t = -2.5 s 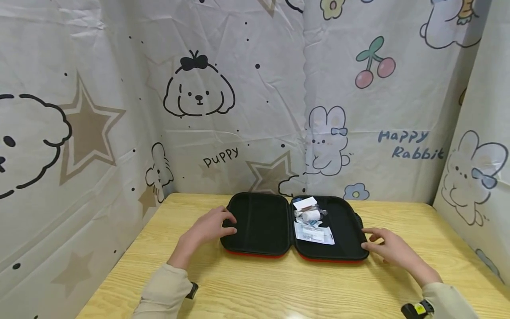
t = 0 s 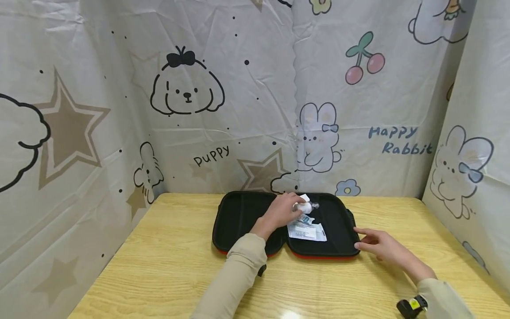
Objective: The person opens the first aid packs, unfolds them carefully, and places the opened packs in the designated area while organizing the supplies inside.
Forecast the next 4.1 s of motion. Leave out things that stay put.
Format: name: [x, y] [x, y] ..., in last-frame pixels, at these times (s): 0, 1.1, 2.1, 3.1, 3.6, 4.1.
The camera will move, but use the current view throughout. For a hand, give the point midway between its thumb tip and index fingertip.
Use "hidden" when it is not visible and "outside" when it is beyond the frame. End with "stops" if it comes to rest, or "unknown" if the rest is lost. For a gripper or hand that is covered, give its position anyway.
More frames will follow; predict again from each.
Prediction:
white gauze roll in clear wrap: [304, 207] [262, 210] [231, 217] [241, 230] [244, 231] [242, 234]
left hand: [301, 206] [259, 209] [233, 213] [241, 222] [241, 225] [240, 230]

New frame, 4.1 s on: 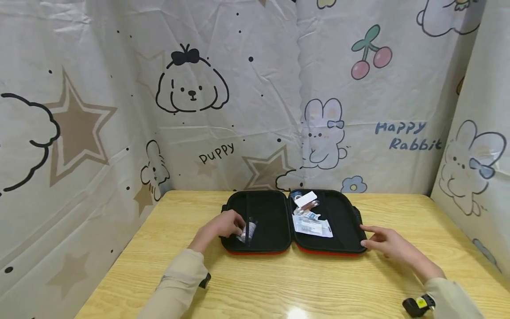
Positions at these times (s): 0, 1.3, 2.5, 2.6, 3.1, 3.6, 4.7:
white gauze roll in clear wrap: [247, 231] [271, 233] stops
large flat white printed packet: [312, 227] [312, 227] [312, 227] [312, 227] [313, 229] [311, 226] [258, 206]
left hand: [245, 227] [254, 209] [299, 216] [301, 218] [299, 225] [299, 221] [248, 204]

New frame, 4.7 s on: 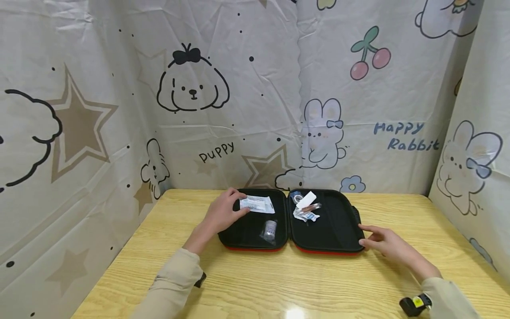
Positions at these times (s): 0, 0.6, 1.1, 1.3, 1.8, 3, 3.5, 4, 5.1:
large flat white printed packet: [257, 205] [231, 208] [235, 219] [237, 221] [243, 227] [257, 226] stops
left hand: [247, 203] [224, 206] [232, 224] [232, 226] [242, 235] [248, 218] [250, 211] [276, 202] [300, 211]

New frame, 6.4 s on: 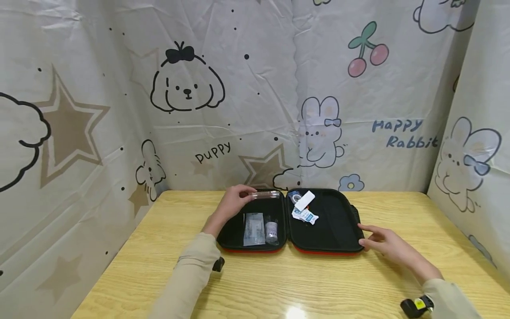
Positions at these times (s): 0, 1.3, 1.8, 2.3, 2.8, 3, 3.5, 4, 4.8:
clear tube of brown swabs: [265, 195] [229, 205] [234, 205] [238, 207] [260, 206] stops
left hand: [255, 194] [223, 202] [227, 203] [228, 204] [246, 206] [246, 202] [247, 198] [252, 194] [289, 195]

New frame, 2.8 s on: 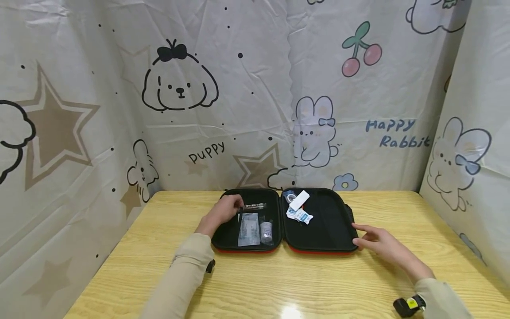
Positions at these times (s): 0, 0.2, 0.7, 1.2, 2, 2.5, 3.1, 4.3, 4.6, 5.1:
white adhesive bandage strip: [299, 200] [299, 200] [299, 200] [299, 200] [299, 200] [301, 200] [303, 199] [267, 200] [248, 198] [229, 200]
left hand: [240, 206] [240, 203] [242, 198] [247, 194] [284, 195] [293, 201] [292, 203] [257, 197] [240, 194] [222, 196]

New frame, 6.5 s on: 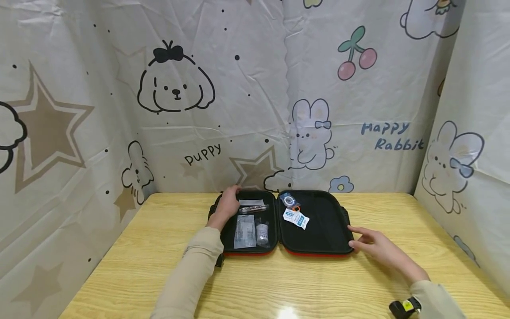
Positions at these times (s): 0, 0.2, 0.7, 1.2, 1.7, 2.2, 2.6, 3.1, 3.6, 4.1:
small blue and white wipe packet: [300, 220] [300, 220] [300, 220] [300, 220] [300, 220] [300, 220] [300, 220] [300, 223] [303, 216] [319, 214]
left hand: [239, 192] [240, 192] [270, 211] [277, 219] [284, 226] stops
right hand: [344, 232] [345, 232] [345, 232] [343, 228] [326, 210] [304, 204] [298, 210] [301, 219] [305, 213] [319, 209]

